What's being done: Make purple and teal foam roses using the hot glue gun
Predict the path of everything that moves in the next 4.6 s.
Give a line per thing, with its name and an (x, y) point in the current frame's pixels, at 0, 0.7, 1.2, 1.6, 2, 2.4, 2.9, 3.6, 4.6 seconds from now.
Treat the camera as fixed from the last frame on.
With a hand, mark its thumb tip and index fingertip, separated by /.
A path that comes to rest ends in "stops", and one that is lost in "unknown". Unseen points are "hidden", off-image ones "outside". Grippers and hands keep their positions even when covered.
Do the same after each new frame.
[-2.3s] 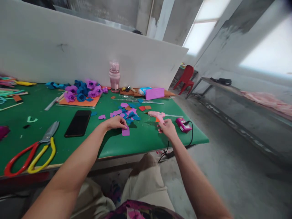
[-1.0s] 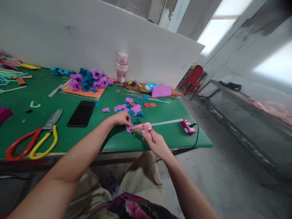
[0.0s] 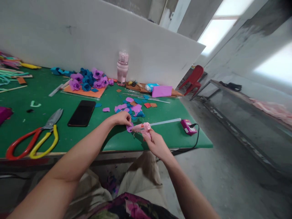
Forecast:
pink hot glue gun: (144, 128) (144, 128) (145, 128) (146, 127) (148, 127) (144, 127) (143, 127) (146, 127) (159, 116)
purple foam petal: (130, 128) (130, 129) (130, 128) (130, 129) (130, 128) (129, 129) (130, 129) (130, 129) (135, 110)
left hand: (132, 126)/(129, 125) (132, 126)/(129, 125) (131, 126)/(129, 126) (131, 126)/(129, 125) (131, 126)/(129, 125) (131, 127)/(129, 125) (131, 126)/(129, 125) (131, 126)/(129, 125) (133, 109)/(128, 110)
right hand: (144, 135)/(143, 136) (144, 135)/(143, 134) (145, 134)/(144, 133) (146, 133)/(145, 134) (147, 134)/(146, 134) (144, 134)/(143, 135) (144, 134)/(142, 133) (147, 134)/(145, 132) (161, 116)/(161, 121)

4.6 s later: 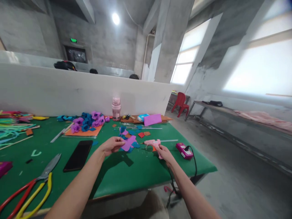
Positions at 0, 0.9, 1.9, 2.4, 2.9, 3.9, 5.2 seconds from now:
purple foam petal: (129, 143) (125, 134) (130, 129) stops
teal and purple foam rose: (123, 130) (121, 120) (123, 124) (128, 127) stops
left hand: (127, 142)/(123, 144) (124, 131)/(121, 129) (126, 134)/(124, 135) (129, 137)/(127, 137) stops
right hand: (154, 144)/(156, 150) (128, 133)/(128, 134) (133, 129)/(132, 131) stops

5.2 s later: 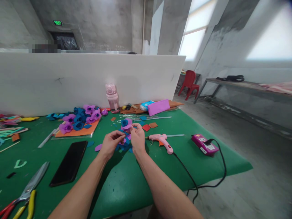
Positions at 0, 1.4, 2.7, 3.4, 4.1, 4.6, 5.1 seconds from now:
teal and purple foam rose: (126, 124) (126, 125) (124, 123) (124, 123) (116, 129) (118, 127) (118, 127)
left hand: (127, 136)/(125, 136) (126, 136)/(125, 137) (126, 136)/(125, 136) (120, 132)/(120, 129) (113, 130)/(113, 126) (117, 132)/(115, 133) (118, 133)/(116, 134)
right hand: (130, 125)/(131, 126) (128, 127)/(128, 125) (124, 130)/(124, 128) (124, 129)/(124, 126) (118, 134)/(120, 132) (120, 132)/(123, 130) (120, 132)/(123, 129)

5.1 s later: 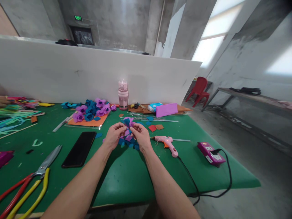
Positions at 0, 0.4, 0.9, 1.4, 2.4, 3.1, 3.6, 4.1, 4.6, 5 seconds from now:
pink hot glue gun: (167, 142) (167, 142) (167, 142) (167, 142) (167, 142) (173, 134) (158, 137) (148, 136) stops
left hand: (128, 128)/(125, 129) (128, 127)/(127, 128) (131, 130)/(130, 127) (131, 129)/(129, 129) (131, 127)/(129, 125) (132, 132)/(133, 129) (134, 132)/(134, 129) (135, 133)/(135, 131) stops
right hand: (130, 127)/(132, 125) (130, 128)/(133, 126) (131, 128)/(133, 126) (131, 128)/(131, 124) (154, 135)/(150, 132) (174, 143)/(176, 141) (158, 146)/(156, 145) (146, 147)/(146, 138) (144, 147)/(144, 139) (144, 146)/(144, 138)

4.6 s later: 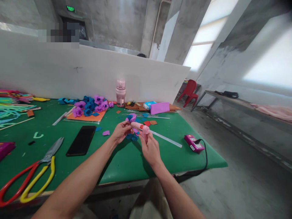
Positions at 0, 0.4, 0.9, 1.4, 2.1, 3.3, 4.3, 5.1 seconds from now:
pink hot glue gun: (142, 128) (143, 128) (142, 128) (143, 128) (143, 128) (148, 129) (156, 127) (163, 131)
left hand: (134, 126)/(132, 125) (134, 127)/(132, 125) (134, 127)/(132, 125) (134, 126)/(133, 125) (134, 127)/(133, 125) (134, 126)/(133, 122) (131, 124)/(131, 122) (130, 123)/(129, 119)
right hand: (141, 136)/(141, 131) (141, 136)/(141, 129) (141, 136)/(141, 129) (142, 137)/(141, 129) (142, 137)/(142, 129) (146, 136)/(147, 130) (153, 132)/(152, 131) (148, 121)/(146, 122)

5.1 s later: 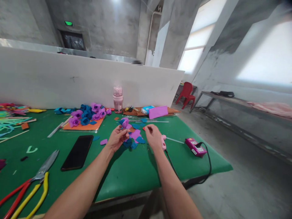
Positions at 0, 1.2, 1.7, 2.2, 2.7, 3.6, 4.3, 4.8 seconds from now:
teal and purple foam rose: (125, 123) (123, 122) (122, 122) (127, 125) (127, 125) (124, 130) (125, 129) (130, 128)
left hand: (128, 131)/(126, 126) (129, 130)/(125, 127) (127, 130)/(123, 127) (130, 133)/(128, 129) (130, 132)/(129, 129) (124, 129)/(122, 129) (122, 129)/(121, 129) (126, 133)/(126, 132)
right hand: (146, 127)/(145, 128) (130, 130)/(126, 126) (131, 131)/(128, 126) (125, 132)/(130, 128) (129, 130)/(130, 129) (132, 128)/(132, 133) (129, 131)/(128, 134) (126, 132)/(128, 132)

